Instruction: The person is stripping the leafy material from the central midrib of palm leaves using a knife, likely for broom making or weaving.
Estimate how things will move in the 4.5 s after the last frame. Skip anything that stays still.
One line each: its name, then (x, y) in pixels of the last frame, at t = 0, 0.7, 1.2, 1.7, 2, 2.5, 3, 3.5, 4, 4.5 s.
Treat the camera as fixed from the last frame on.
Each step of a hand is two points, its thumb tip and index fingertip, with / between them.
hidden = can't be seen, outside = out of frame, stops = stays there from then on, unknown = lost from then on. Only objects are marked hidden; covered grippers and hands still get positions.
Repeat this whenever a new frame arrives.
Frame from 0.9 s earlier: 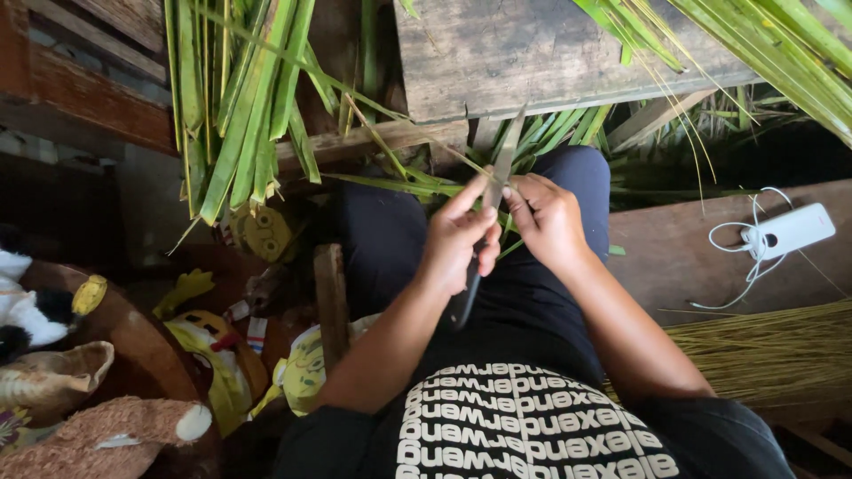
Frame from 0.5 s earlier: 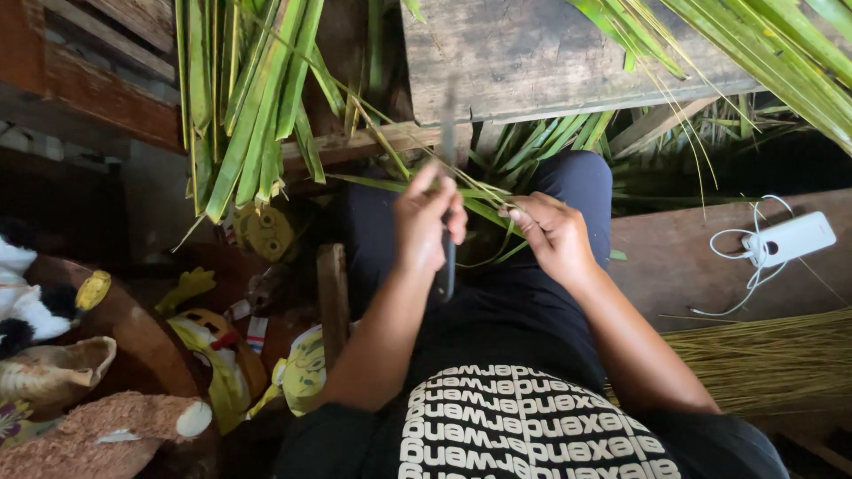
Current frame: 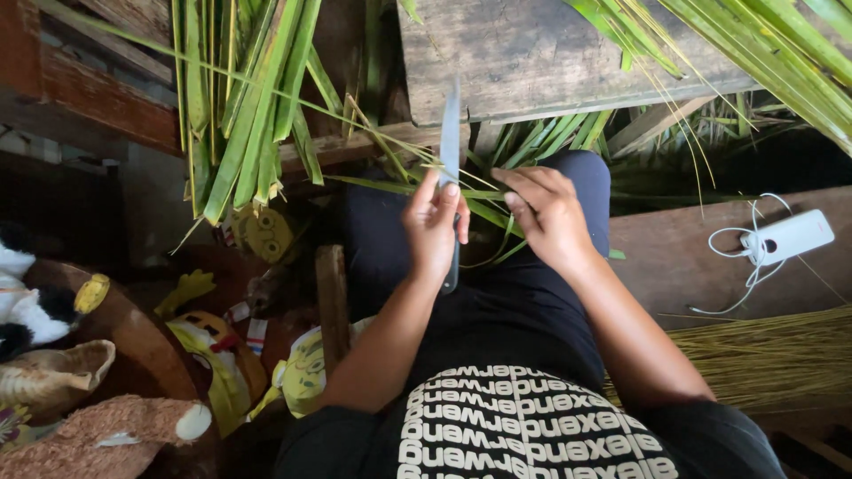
black-handled knife: (450, 186) (479, 194) (441, 183) (470, 192) (450, 187) (474, 198) (449, 185) (475, 195) (465, 193) (487, 200)
palm leaflet with thin midrib: (366, 128) (374, 124) (390, 135) (414, 133) (432, 156) (447, 163) (455, 169) (478, 179) (482, 187) (494, 190)
left hand: (454, 188)/(440, 158) (481, 204)/(470, 165) (441, 186)/(426, 154) (472, 199)/(457, 166) (452, 190)/(434, 161) (478, 202)/(461, 172) (452, 186)/(431, 158) (479, 202)/(464, 168) (468, 196)/(448, 165) (492, 212)/(480, 175)
right hand: (505, 193)/(496, 172) (490, 183)/(480, 181) (503, 197)/(495, 194) (482, 181)/(475, 176) (495, 193)/(487, 188) (487, 186)/(479, 182) (508, 193)/(498, 188) (489, 183)/(481, 181) (498, 191)/(491, 187) (503, 189)/(495, 182)

